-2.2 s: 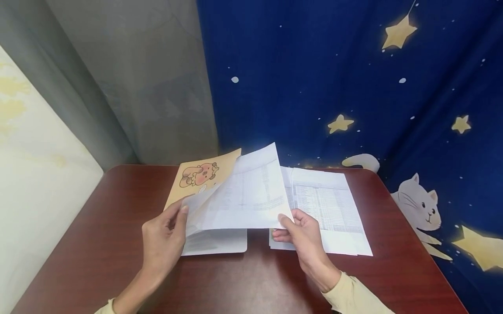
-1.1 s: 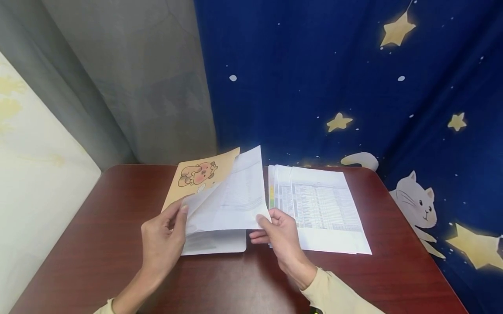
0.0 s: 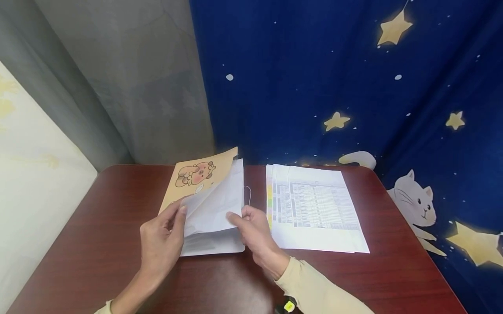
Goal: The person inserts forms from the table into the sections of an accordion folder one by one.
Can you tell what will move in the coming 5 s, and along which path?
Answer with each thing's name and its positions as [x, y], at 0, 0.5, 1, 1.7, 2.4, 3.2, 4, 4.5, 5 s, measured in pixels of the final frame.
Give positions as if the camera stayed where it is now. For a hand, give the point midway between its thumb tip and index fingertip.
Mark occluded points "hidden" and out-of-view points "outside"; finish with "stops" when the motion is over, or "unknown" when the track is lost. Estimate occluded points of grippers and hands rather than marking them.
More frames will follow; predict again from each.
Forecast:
right hand: [227, 220] [218, 221] [209, 223] [213, 216] [238, 224] [295, 229] [346, 231] [356, 237] [355, 240]

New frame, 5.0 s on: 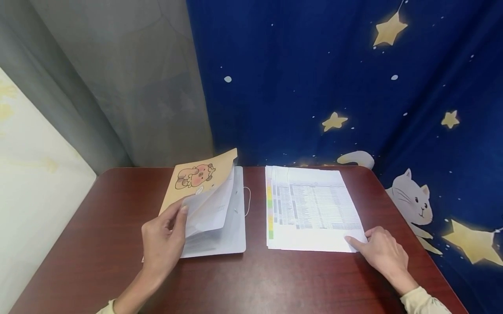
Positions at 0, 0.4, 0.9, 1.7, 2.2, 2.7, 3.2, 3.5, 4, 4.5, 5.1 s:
white printed form: [322, 208] [323, 207] [324, 207] [328, 209] [324, 206] [317, 199] [306, 201] [298, 199] [282, 192] [269, 192] [253, 188]
right hand: [355, 239] [354, 240] [359, 236] [359, 232] [358, 233] [350, 226] [338, 227] [331, 224] [311, 219] [296, 217] [282, 213]

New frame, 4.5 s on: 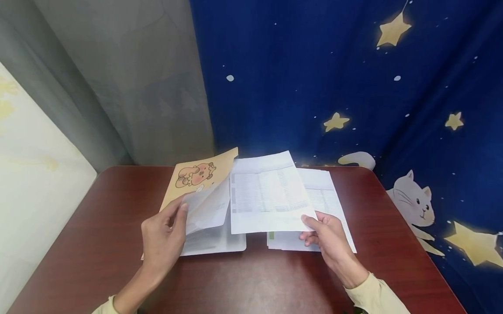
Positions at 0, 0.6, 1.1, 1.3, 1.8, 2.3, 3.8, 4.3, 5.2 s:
white printed form: [270, 192] [254, 188] [247, 189] [245, 190] [241, 193] [238, 191] [222, 194] [216, 198] [211, 203]
right hand: [297, 217] [282, 213] [273, 216] [270, 218] [265, 217] [262, 214] [242, 216] [231, 215] [211, 221]

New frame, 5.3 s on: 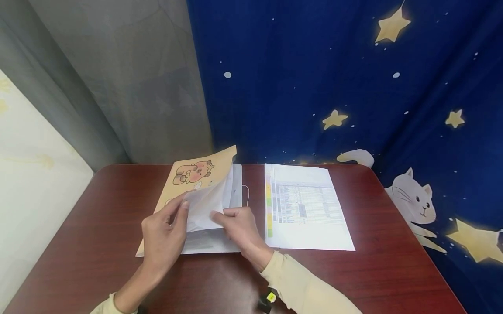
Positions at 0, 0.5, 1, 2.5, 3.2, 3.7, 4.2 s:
right hand: [208, 221] [202, 224] [206, 217] [344, 249] [341, 251] [339, 252] [338, 249]

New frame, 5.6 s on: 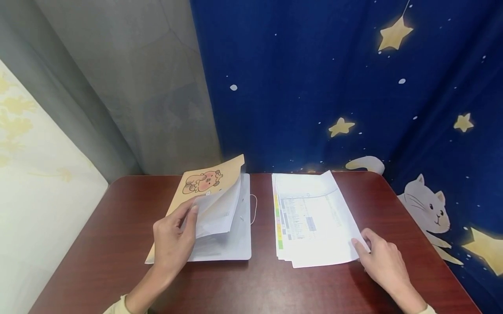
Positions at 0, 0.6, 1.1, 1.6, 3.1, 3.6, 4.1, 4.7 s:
white printed form: [321, 218] [320, 210] [317, 203] [296, 200] [269, 196] [258, 194] [246, 196] [236, 199]
right hand: [354, 245] [352, 236] [346, 234] [329, 230] [300, 222] [285, 219] [275, 223] [263, 222]

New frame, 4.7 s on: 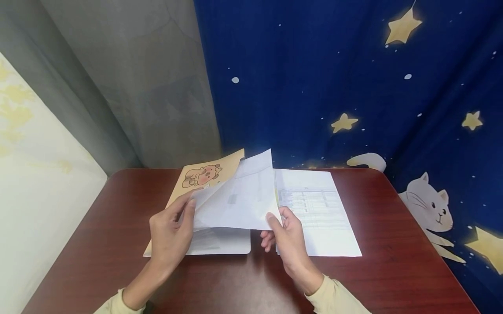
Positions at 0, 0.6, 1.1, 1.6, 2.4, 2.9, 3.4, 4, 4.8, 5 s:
white printed form: [236, 194] [230, 194] [223, 197] [220, 200] [217, 202] [215, 204] stops
right hand: [263, 217] [255, 215] [241, 219] [233, 216] [218, 217] [217, 219] [224, 216] [225, 216] [221, 214] [221, 214]

